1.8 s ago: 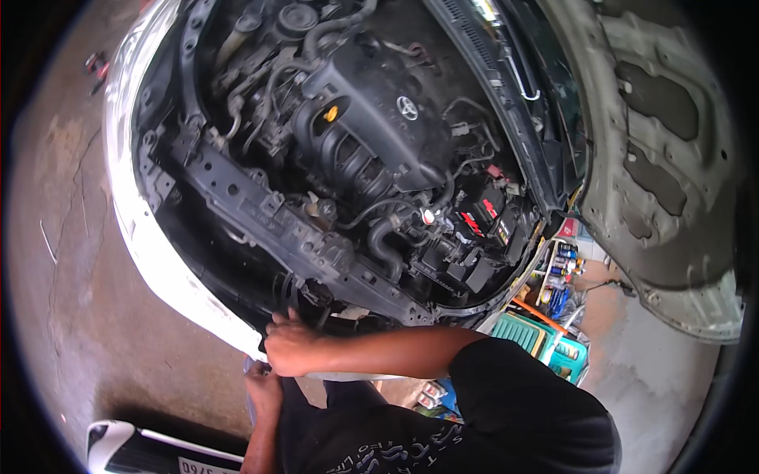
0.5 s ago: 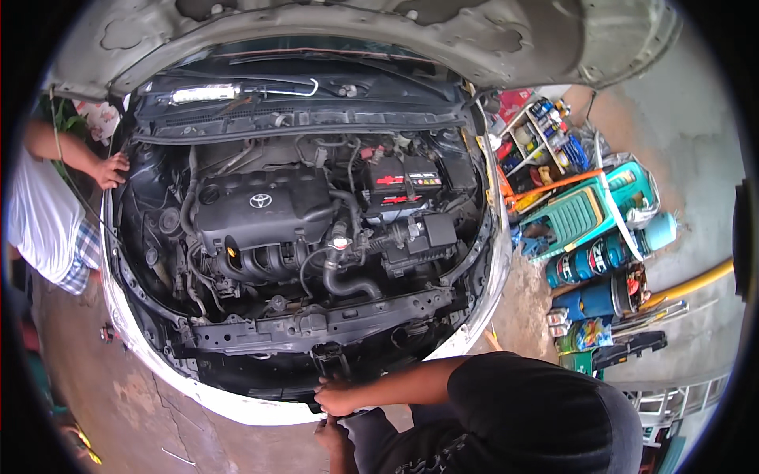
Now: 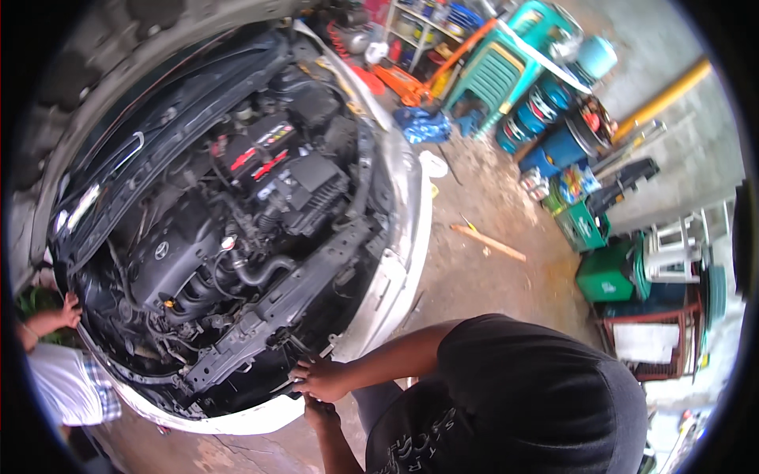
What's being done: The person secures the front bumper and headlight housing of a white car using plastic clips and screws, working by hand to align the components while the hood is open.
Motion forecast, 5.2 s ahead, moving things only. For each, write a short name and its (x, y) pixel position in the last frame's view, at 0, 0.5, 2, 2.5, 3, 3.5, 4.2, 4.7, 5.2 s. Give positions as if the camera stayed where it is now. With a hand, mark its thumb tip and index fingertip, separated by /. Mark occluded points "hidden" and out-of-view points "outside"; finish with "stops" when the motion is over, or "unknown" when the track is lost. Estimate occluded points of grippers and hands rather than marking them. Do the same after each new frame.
white front bumper with grille: (296, 401) (324, 382) (324, 382) (324, 382) (324, 382) (324, 382) (354, 356) (327, 379) (324, 375)
handful of screws and washers: hidden hidden outside (424, 465) (469, 401) (445, 373) hidden hidden hidden
left hand: (301, 387)/(313, 387) (336, 404)/(342, 408) outside/(419, 470) (401, 454)/(436, 440) (445, 387)/(477, 368) (442, 376)/(439, 351) (393, 278)/(371, 282) (382, 284)/(365, 288) (377, 285)/(362, 290)
right hand: (316, 393)/(300, 386) (488, 371)/(486, 362) outside (441, 460)/(436, 448) (488, 376)/(477, 375) (485, 322)/(476, 323) (409, 300)/(407, 282) (406, 312)/(404, 291) (411, 309)/(404, 287)

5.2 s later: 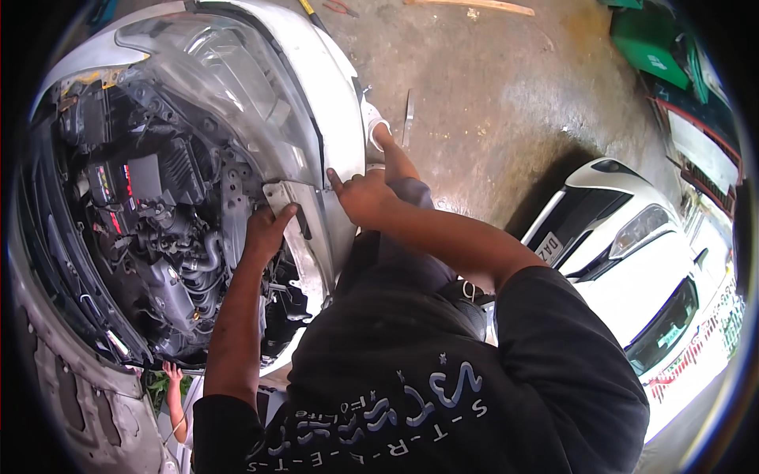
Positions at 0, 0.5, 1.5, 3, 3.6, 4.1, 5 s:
left hand: (293, 205)/(289, 210) (273, 208)/(284, 214) (309, 223)/(310, 225) (283, 205)/(283, 208) (255, 225)/(262, 222) (225, 247)/(247, 225) (227, 251)/(221, 227)
right hand: (355, 199)/(335, 170) (342, 194)/(341, 159) (328, 193)/(362, 146) (337, 188)/(342, 140) (370, 161)/(366, 164) (309, 207)/(298, 207) (236, 259)/(237, 256)

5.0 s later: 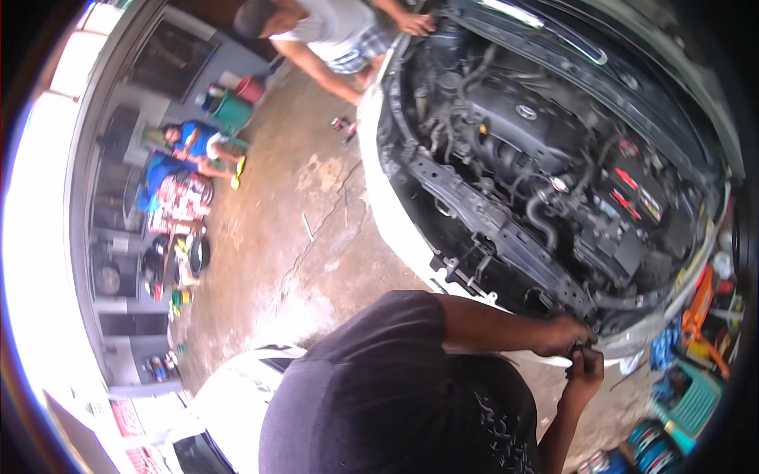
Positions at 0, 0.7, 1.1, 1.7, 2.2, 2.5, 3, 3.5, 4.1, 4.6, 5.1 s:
white front bumper with grille: (441, 282) (441, 282) (441, 282) (441, 282) (441, 282) (426, 272) (405, 246) (401, 246) (409, 264) (413, 271) (411, 277)
left hand: (583, 340)/(591, 337) (572, 337)/(581, 340) (566, 347)/(576, 350) (539, 350)/(537, 358) (539, 338)/(538, 347) (545, 332)/(541, 318) (543, 332)/(544, 318) (549, 326)/(547, 313) (555, 326)/(552, 322) (560, 320)/(554, 320) (552, 325)/(551, 326)
right hand: (579, 347)/(579, 348) (564, 350)/(568, 349) (557, 357)/(560, 356) (524, 356)/(537, 348) (530, 354)/(539, 353) (544, 366)/(546, 368) (552, 370)/(555, 373) (559, 337)/(567, 337) (560, 327)/(566, 327) stops

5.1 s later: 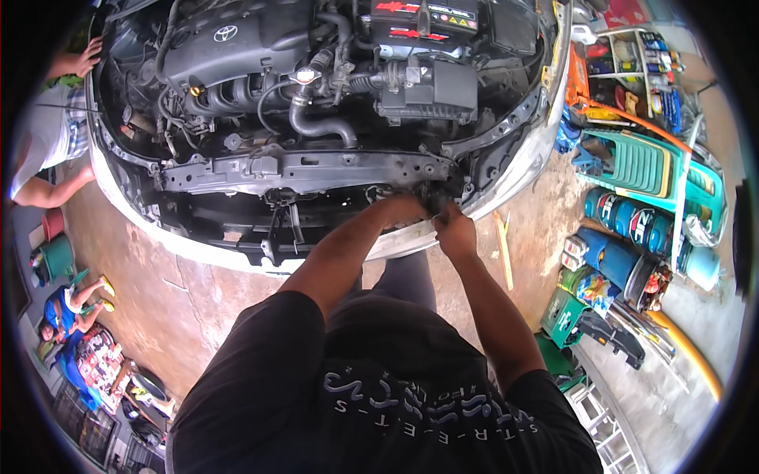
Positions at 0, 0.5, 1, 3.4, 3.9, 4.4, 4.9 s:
white front bumper with grille: (267, 267) (269, 268) (270, 264) (285, 271) stops
handful of screws and washers: hidden hidden hidden hidden hidden (494, 255) (468, 243)
small metal screw: hidden hidden hidden hidden hidden (509, 237) (467, 232)
left hand: (427, 216)/(427, 214) (427, 227)/(421, 214) (426, 221)/(424, 211) (564, 99)/(561, 96) (567, 145)/(562, 149) (494, 244)/(505, 226) (465, 234)/(471, 210)
right hand: (435, 216)/(442, 209) (438, 226)/(441, 217) (443, 255)/(440, 217) (526, 162)/(525, 163) (553, 193)/(551, 196) (513, 235)/(511, 231) (473, 229)/(468, 221)

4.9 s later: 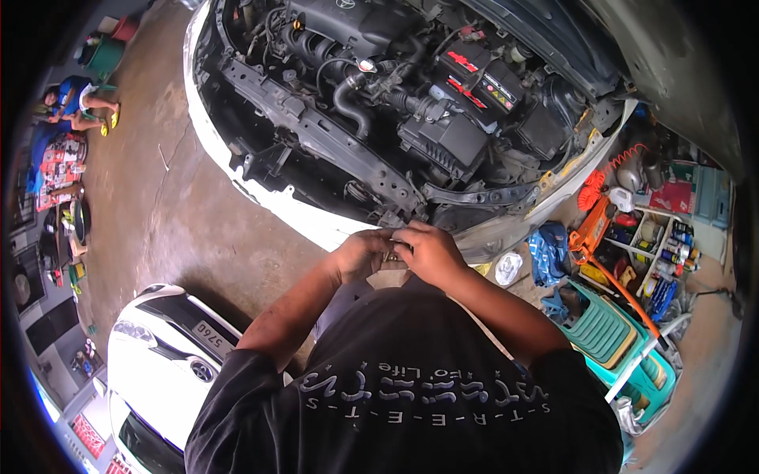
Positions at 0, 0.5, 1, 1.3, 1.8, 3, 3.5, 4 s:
handful of screws and washers: (390, 255) (402, 134) (409, 39) hidden hidden hidden hidden hidden
small metal screw: (395, 243) (418, 225) hidden hidden hidden hidden hidden hidden
left hand: (392, 243)/(411, 232) (386, 222)/(394, 221) (412, 24)/(423, 22) outside outside (388, 208)/(390, 209) (379, 227)/(381, 224) (377, 224)/(381, 224)
right hand: (401, 243)/(401, 235) (419, 225)/(422, 222) (463, 245)/(468, 242) (484, 266)/(486, 266) (482, 239)/(484, 239) (403, 211)/(407, 205) (386, 241)/(390, 231) (383, 235)/(389, 231)

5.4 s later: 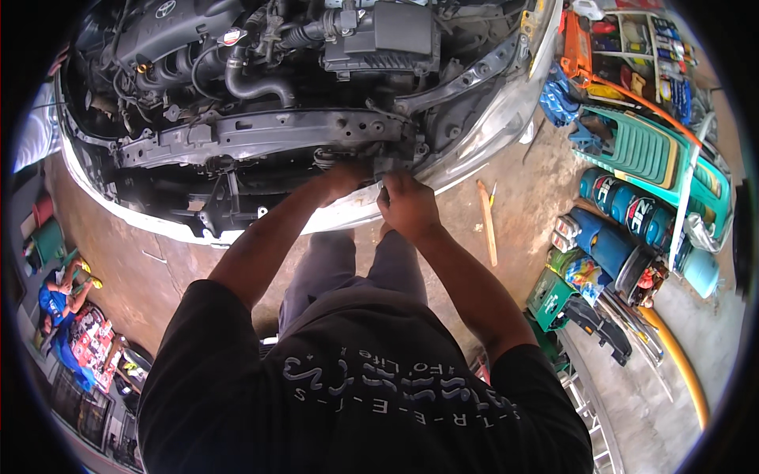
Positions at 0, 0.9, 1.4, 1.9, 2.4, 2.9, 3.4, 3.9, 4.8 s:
small metal screw: hidden (373, 147) hidden hidden hidden hidden hidden (347, 193) hidden
left hand: (373, 174)/(376, 163) (352, 160)/(354, 162) (372, 211)/(366, 200) (404, 218)/(387, 187) (399, 217)/(387, 187) (404, 219)/(389, 188) (375, 208)/(362, 200) (346, 199)/(344, 199) (360, 205)/(347, 198)
right hand: (386, 190)/(388, 179) (374, 142)/(374, 141) (366, 158)/(380, 161) (358, 179)/(376, 180) (369, 187)/(381, 186) (374, 186)/(384, 181) (364, 175)/(363, 175) (345, 187)/(341, 187) (371, 169)/(369, 171)

